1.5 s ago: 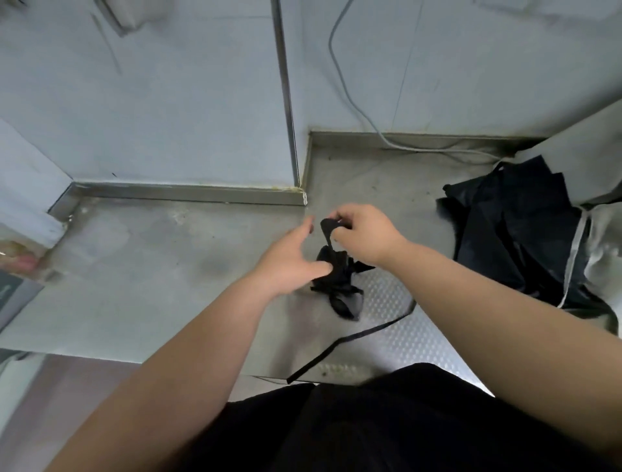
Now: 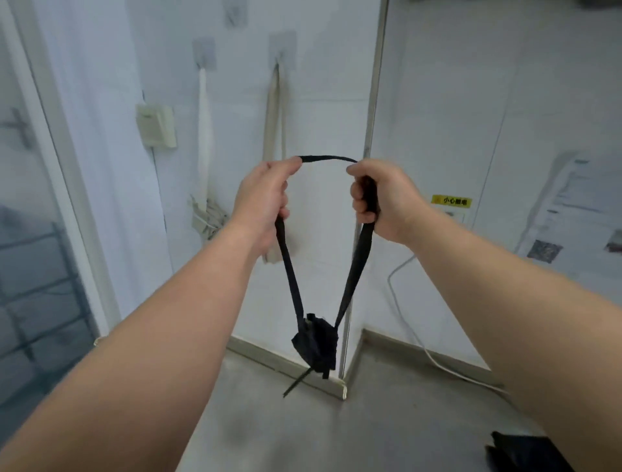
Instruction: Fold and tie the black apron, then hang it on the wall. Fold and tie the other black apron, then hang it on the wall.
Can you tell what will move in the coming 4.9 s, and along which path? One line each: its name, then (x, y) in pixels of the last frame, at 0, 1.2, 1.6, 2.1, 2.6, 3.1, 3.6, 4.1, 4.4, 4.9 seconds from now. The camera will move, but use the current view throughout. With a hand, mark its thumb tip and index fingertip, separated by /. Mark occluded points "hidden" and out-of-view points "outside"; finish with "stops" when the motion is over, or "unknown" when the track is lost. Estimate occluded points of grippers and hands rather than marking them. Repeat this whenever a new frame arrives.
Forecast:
bundled black apron: (316, 343) (253, 184) (234, 197) stops
black apron with loose ties: (527, 454) (527, 454) (527, 454) (527, 454) (527, 454) (527, 454) outside outside outside outside
left hand: (297, 161)/(291, 170) (212, 48)/(213, 35) (214, 95)/(222, 76) (298, 209)/(308, 201) outside outside outside (486, 463)/(509, 464) outside outside
right hand: (347, 174)/(359, 180) (245, 38)/(244, 34) (245, 96)/(244, 83) (322, 222)/(317, 212) outside outside outside outside outside outside

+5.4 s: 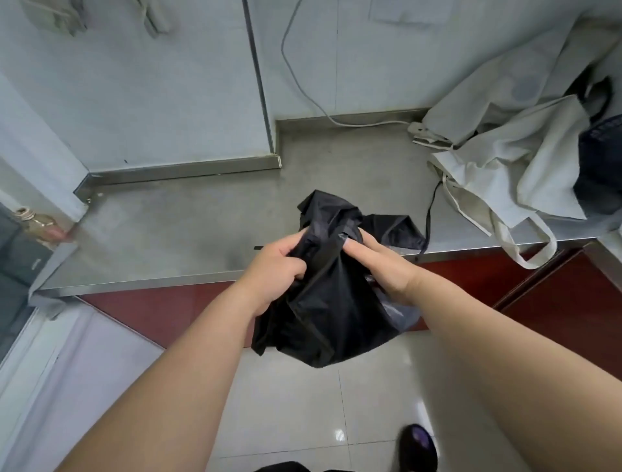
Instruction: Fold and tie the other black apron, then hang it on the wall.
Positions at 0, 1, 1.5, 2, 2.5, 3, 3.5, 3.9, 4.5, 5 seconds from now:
black apron with loose ties: (330, 287) (350, 380) (375, 392) (366, 352) (370, 321) (403, 324) (367, 293) (365, 307) (365, 245) (368, 218)
left hand: (297, 277)/(329, 239) (323, 320)/(343, 322) (326, 329)/(329, 308) (333, 327)/(337, 300) (361, 322)/(334, 284) (329, 270)/(334, 254) (308, 219)/(349, 198) (302, 235)/(308, 226) (382, 128)/(363, 77) (352, 77)/(342, 49)
right hand: (329, 241)/(333, 228) (427, 359)/(437, 359) (469, 313)/(468, 324) (444, 346)/(454, 285) (462, 264)/(475, 272) (507, 265)/(505, 266) (497, 204)/(476, 192) (485, 213)/(457, 201) (513, 116)/(501, 104) (432, 78)/(419, 55)

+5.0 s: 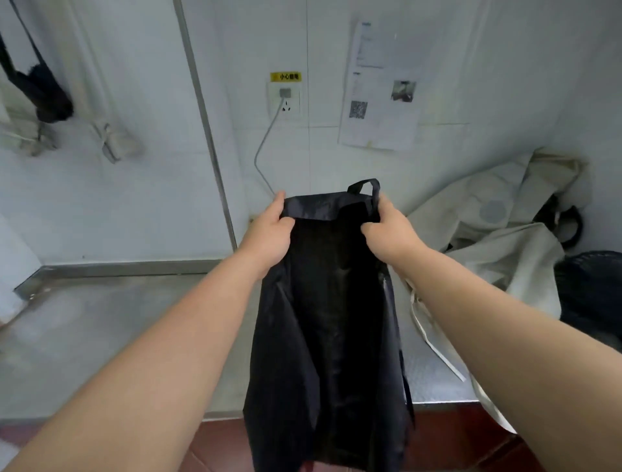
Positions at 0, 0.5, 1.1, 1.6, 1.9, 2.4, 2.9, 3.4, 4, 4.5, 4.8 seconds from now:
black apron with loose ties: (328, 336) (323, 283) (322, 322) (315, 314) (312, 311) (314, 314) (318, 316) (317, 311) (314, 310) (326, 307) (326, 309)
left hand: (288, 215)/(283, 187) (300, 226)/(290, 200) (268, 286)/(266, 288) (270, 283)/(275, 274) (268, 287)/(272, 276) (276, 291)/(272, 275) (276, 292)/(271, 275) (291, 303)/(284, 289) (256, 298)/(253, 302) (311, 324)/(287, 310) (300, 317)/(296, 319)
right hand: (368, 223)/(356, 199) (329, 217)/(351, 191) (310, 305)/(311, 290) (297, 280)/(301, 280) (285, 288)/(288, 287) (285, 294)/(281, 290) (295, 289)/(301, 274) (333, 258)/(340, 247) (322, 279)/(322, 275) (367, 311)/(384, 321) (367, 315)/(396, 316)

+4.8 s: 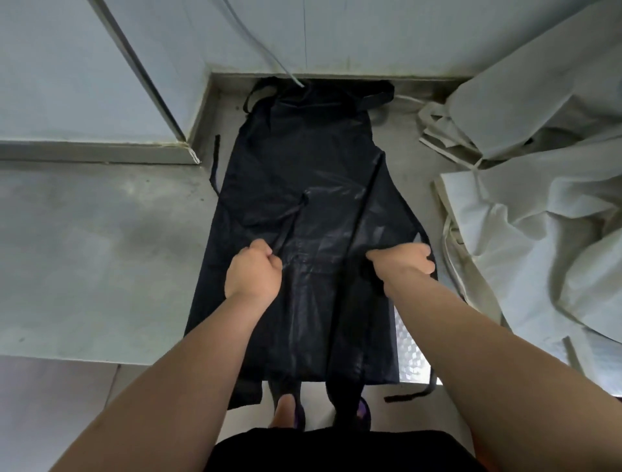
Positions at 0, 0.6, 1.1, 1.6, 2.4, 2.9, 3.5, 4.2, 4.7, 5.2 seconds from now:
black apron with loose ties: (311, 238) (307, 234) (307, 229) (299, 243) (291, 262) (289, 266) (290, 285) (298, 283) (298, 270) (306, 243)
left hand: (269, 252)/(266, 250) (283, 248)/(289, 237) (284, 278)/(278, 264) (287, 332)/(257, 321) (196, 337)/(208, 324) (198, 365)/(206, 373) (221, 360)/(223, 367) (223, 372)/(212, 367) (236, 356)/(215, 322) (256, 265)/(248, 235)
right hand: (370, 251)/(413, 253) (303, 252)/(301, 229) (325, 287)/(337, 275) (325, 348)/(335, 343) (265, 368)/(300, 356) (264, 383)/(300, 372) (276, 391)/(293, 373) (304, 384)/(315, 374) (343, 347)/(352, 329) (332, 245)/(341, 220)

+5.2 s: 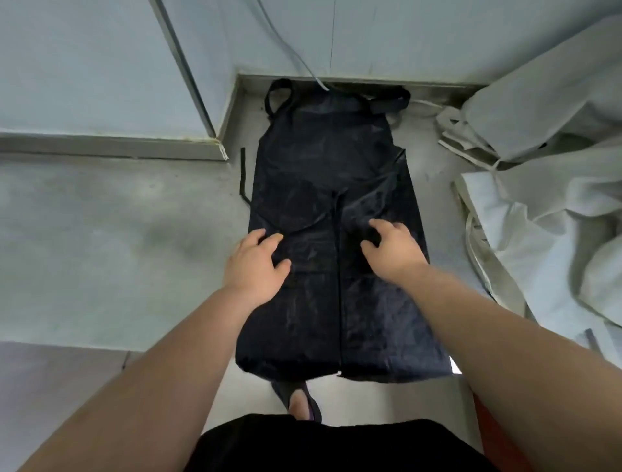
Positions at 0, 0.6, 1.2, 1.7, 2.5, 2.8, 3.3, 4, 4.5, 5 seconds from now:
black apron with loose ties: (335, 234) (333, 219) (334, 198) (342, 199) (340, 199) (336, 204) (331, 221) (334, 215) (333, 206) (337, 214)
left hand: (288, 253)/(279, 225) (327, 192)/(326, 163) (389, 162)/(388, 134) (395, 150)/(394, 147) (385, 157)/(380, 167) (367, 157)/(366, 149) (312, 191)/(304, 173) (320, 192)/(313, 187) (316, 133)/(323, 138) (333, 180)/(315, 168)
right hand: (361, 236)/(368, 213) (393, 171)/(394, 159) (393, 164)/(394, 158) (399, 172)/(404, 163) (401, 135)/(401, 136) (399, 132)/(401, 126) (338, 200)/(353, 173) (343, 185)/(345, 180) (325, 175)/(342, 147) (398, 138)/(387, 145)

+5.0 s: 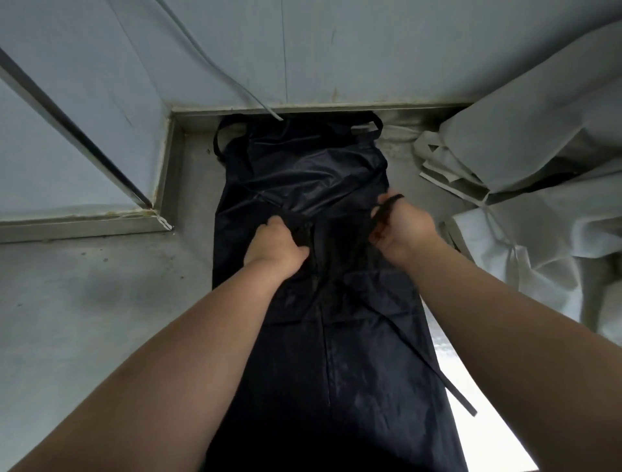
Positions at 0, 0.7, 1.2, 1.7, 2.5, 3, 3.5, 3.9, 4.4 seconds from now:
black apron with loose ties: (321, 287) (318, 290) (315, 302) (326, 334) (326, 365) (330, 392) (333, 418) (330, 393) (326, 360)
left hand: (309, 243)/(285, 227) (177, 227)/(183, 219) (211, 264)/(214, 254) (262, 404)/(263, 376) outside outside outside outside outside
right hand: (381, 190)/(370, 199) (311, 263)/(318, 232) (318, 270)/(324, 246) (394, 387)/(389, 354) (438, 470)/(464, 462) outside outside outside (444, 464)/outside

